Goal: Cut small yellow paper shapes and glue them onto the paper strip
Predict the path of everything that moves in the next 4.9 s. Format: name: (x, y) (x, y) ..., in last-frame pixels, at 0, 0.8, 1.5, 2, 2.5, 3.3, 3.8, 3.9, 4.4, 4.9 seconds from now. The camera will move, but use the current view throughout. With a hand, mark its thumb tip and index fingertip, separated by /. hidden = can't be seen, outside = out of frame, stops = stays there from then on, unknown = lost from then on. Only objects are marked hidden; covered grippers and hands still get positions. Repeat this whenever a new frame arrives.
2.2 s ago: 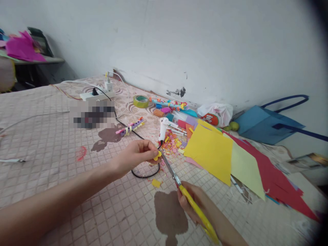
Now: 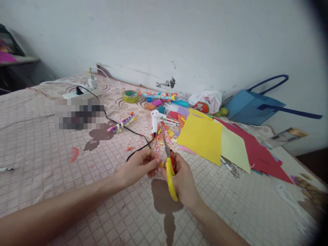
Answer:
yellow-handled scissors: (169, 160) (180, 154) (177, 156) (181, 155) (183, 156) (181, 156) (173, 164) (173, 164) (176, 162) (179, 160)
small yellow paper flower: (162, 164) (161, 164) (158, 164) (135, 141) stops
small folded yellow paper piece: (152, 173) (152, 173) (152, 173) (152, 173) (152, 173) (153, 173) (160, 176) (160, 174) (161, 169) (163, 171)
left hand: (164, 161)/(158, 165) (162, 164)/(160, 161) (159, 162)/(157, 158) (135, 139)/(135, 138) (148, 158)/(149, 161) (151, 169)/(152, 173) (161, 170)/(161, 172) (162, 169)/(162, 169) (164, 170)/(159, 172) (166, 173)/(162, 176)
right hand: (158, 168)/(165, 162) (165, 163)/(170, 163) (163, 164)/(168, 164) (167, 163)/(172, 165) (169, 164)/(175, 164) (168, 165)/(175, 166) (160, 174)/(167, 169) (161, 173)/(167, 169) (163, 171)/(169, 168) (165, 168)/(171, 167)

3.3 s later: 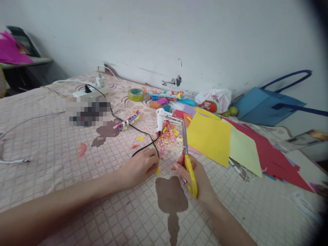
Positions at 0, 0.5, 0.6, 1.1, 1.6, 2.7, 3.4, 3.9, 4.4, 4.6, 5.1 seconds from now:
yellow-handled scissors: (187, 156) (179, 163) (178, 163) (182, 162) (185, 160) (179, 168) (179, 166) (191, 161) (177, 170) stops
small folded yellow paper piece: (157, 172) (165, 175) (165, 173) (167, 168) (168, 170) (160, 147) (159, 148) (170, 174) (157, 144) (156, 142) (155, 142)
left hand: (155, 168)/(157, 172) (166, 170)/(166, 171) (167, 168)/(167, 169) (169, 169)/(164, 171) (171, 172)/(166, 176) (160, 147)/(156, 151) (161, 148)/(156, 152) (172, 175)/(167, 179) (158, 144)/(154, 148) stops
right hand: (172, 165)/(180, 166) (165, 173)/(172, 169) (166, 173)/(172, 169) (168, 170)/(174, 167) (170, 167)/(176, 167) (174, 172)/(174, 178) (173, 172)/(175, 179) (172, 168)/(179, 169) (169, 175)/(174, 180) (165, 177)/(174, 182) (164, 178)/(174, 181)

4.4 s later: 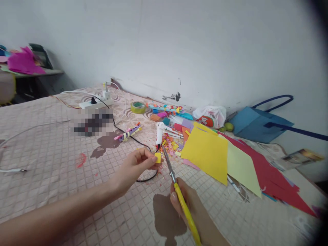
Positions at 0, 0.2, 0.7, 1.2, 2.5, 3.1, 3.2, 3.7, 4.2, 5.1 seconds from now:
left hand: (159, 157)/(154, 161) (157, 156)/(153, 160) stops

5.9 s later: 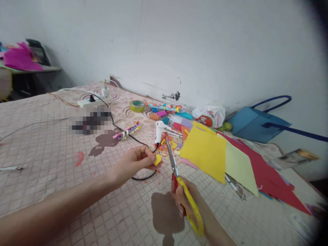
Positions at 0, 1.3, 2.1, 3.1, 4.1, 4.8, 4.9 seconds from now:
yellow-handled scissors: (179, 179) (183, 173) (177, 180) (171, 186) stops
small folded yellow paper piece: (157, 160) (163, 187) (158, 162) hidden (154, 154) stops
left hand: (159, 158)/(153, 161) (167, 184)/(167, 178) (161, 163)/(155, 167) unknown
right hand: (177, 186)/(174, 194) (169, 185)/(172, 185) (169, 185)/(174, 192) (162, 193)/(169, 198) (162, 193)/(171, 199) stops

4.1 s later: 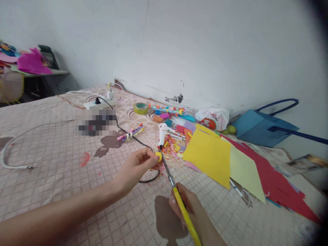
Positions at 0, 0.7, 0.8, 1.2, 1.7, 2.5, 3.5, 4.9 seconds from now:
yellow-handled scissors: (175, 189) (175, 189) (175, 189) (175, 189) (175, 188) (178, 190) (185, 177) (175, 189)
small folded yellow paper piece: (158, 156) (158, 156) (159, 155) (158, 155) (158, 154) (160, 157) (168, 193) (158, 154)
left hand: (160, 156)/(157, 162) (160, 155)/(157, 160) (159, 155)/(157, 160) (158, 154)/(157, 158) (158, 153)/(156, 157) (160, 155)/(156, 159) (171, 192)/(166, 194) (160, 155)/(156, 159)
right hand: (166, 197)/(175, 203) (166, 196)/(176, 202) (167, 197)/(176, 202) (166, 196)/(177, 203) (167, 195)/(176, 202) (170, 198)/(177, 204) (172, 190)/(178, 189) (165, 195)/(172, 199)

